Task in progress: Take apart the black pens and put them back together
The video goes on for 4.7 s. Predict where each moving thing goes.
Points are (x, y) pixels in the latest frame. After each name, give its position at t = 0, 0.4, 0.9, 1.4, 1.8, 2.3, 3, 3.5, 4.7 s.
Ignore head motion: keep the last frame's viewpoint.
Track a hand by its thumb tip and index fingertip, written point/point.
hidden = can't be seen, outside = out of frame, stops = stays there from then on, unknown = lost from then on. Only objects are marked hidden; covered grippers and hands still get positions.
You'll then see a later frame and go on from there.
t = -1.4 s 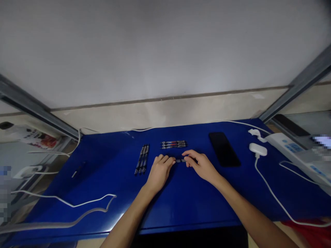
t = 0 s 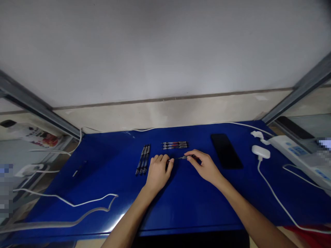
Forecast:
pen tip and grip section: (186, 157) (195, 148) (192, 143) stops
left hand: (172, 160)/(170, 163) (167, 157)/(166, 166) (170, 158)/(166, 166) (174, 160)/(169, 166) (168, 156)/(165, 166) stops
right hand: (188, 157)/(184, 156) (200, 146)/(197, 146) (198, 148)/(195, 144) (187, 158)/(186, 164) (189, 155)/(188, 162) (188, 157)/(187, 163) (187, 158)/(187, 161) (189, 155)/(189, 163) (190, 154)/(188, 162)

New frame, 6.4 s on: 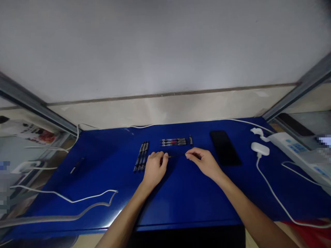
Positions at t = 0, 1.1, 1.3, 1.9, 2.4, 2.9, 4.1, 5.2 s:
black pen: (165, 156) (165, 157) (167, 159) (169, 160) (168, 159) (165, 156) (174, 161) (178, 163)
pen tip and grip section: (191, 140) (191, 140) (191, 140) (191, 140) (198, 142) (187, 151) (180, 161) (181, 163)
left hand: (167, 154)/(164, 163) (167, 154)/(164, 163) (171, 156)/(167, 164) (172, 158)/(169, 164) (171, 157)/(168, 163) (167, 154)/(165, 162) (178, 165)/(177, 159) (181, 167)/(177, 165)
right hand: (187, 154)/(185, 156) (187, 153)/(188, 161) (185, 157)/(185, 160) (193, 148)/(191, 143) (200, 143)/(200, 144) (192, 151)/(190, 149) (184, 159)/(184, 164) (183, 160)/(185, 164)

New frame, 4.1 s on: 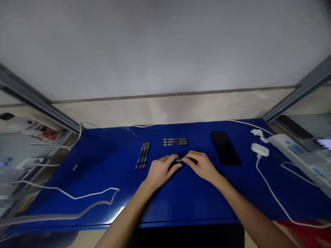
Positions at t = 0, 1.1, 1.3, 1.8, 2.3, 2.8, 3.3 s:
black pen: (175, 160) (179, 162) (181, 162) (181, 161) (184, 162) (182, 155) (194, 157)
pen tip and grip section: (182, 160) (183, 161) hidden hidden hidden (167, 158) hidden
left hand: (179, 164)/(178, 159) (182, 166)/(178, 164) (182, 166)/(177, 167) (180, 164)/(175, 166) (183, 165)/(184, 166) (176, 155)/(178, 155) (187, 166)/(190, 167)
right hand: (185, 158)/(185, 163) (184, 159)/(186, 163) (184, 158)/(188, 165) (185, 160)/(185, 164) (186, 158)/(192, 168) (190, 153)/(188, 152) (207, 141)/(200, 156)

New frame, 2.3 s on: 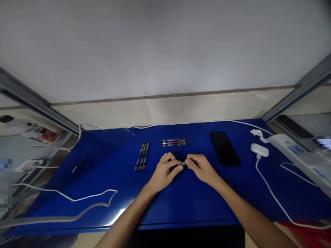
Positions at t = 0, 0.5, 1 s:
black pen: (183, 163) (180, 156) (192, 158)
left hand: (182, 167)/(183, 167) (174, 157)/(176, 156) (186, 167)/(188, 169)
right hand: (185, 159)/(191, 169) (188, 154)/(187, 153) (205, 142)/(199, 157)

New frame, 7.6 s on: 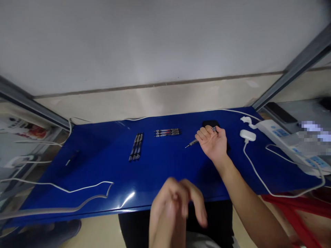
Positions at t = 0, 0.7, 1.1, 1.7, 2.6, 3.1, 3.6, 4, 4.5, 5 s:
black pen: (201, 137) (200, 134) (172, 143) (147, 141) hidden hidden (139, 143) stops
pen tip and grip section: (191, 144) (183, 141) (158, 134) (148, 136) hidden hidden hidden hidden hidden (144, 136)
pen tip and grip section: (176, 134) (176, 134) (176, 134) (176, 134) (176, 134) (178, 139) stops
left hand: (176, 191)/(188, 214) (189, 138)/(194, 134) (165, 138)/(171, 136) (147, 143)/(144, 145) (155, 140)/(150, 134) (166, 141)/(166, 134) (167, 146)/(171, 135) (161, 138)/(160, 127) (157, 137)/(155, 127) (168, 145)/(170, 137)
right hand: (216, 123)/(215, 135) (217, 123)/(205, 134) (176, 154)/(169, 142) (176, 152)/(171, 150) (177, 147)/(174, 137) (181, 141)/(179, 136) (181, 140)/(179, 139) stops

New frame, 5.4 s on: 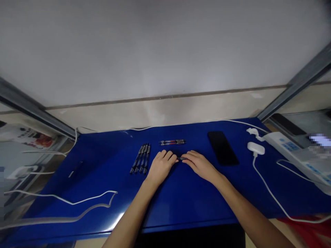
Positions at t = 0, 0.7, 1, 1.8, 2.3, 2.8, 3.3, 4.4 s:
black pen: (178, 158) (178, 158) (178, 157) (176, 157) (173, 157) (167, 156) (165, 152) (166, 153)
pen tip and grip section: (182, 158) (182, 158) (182, 157) (186, 156) (186, 156) (188, 151) (194, 140) (189, 142)
left hand: (177, 161)/(175, 160) (177, 160)/(174, 160) (176, 160)/(174, 159) (177, 160)/(176, 157) (176, 159)/(173, 158) (170, 155)/(168, 158) (166, 152)/(165, 157) (167, 152)/(166, 157)
right hand: (184, 160)/(179, 159) (185, 157)/(184, 159) (186, 156)/(182, 150) (184, 158)/(181, 149) (184, 157)/(180, 150) (190, 150)/(187, 148) (196, 146)/(193, 142) (188, 151)/(187, 155)

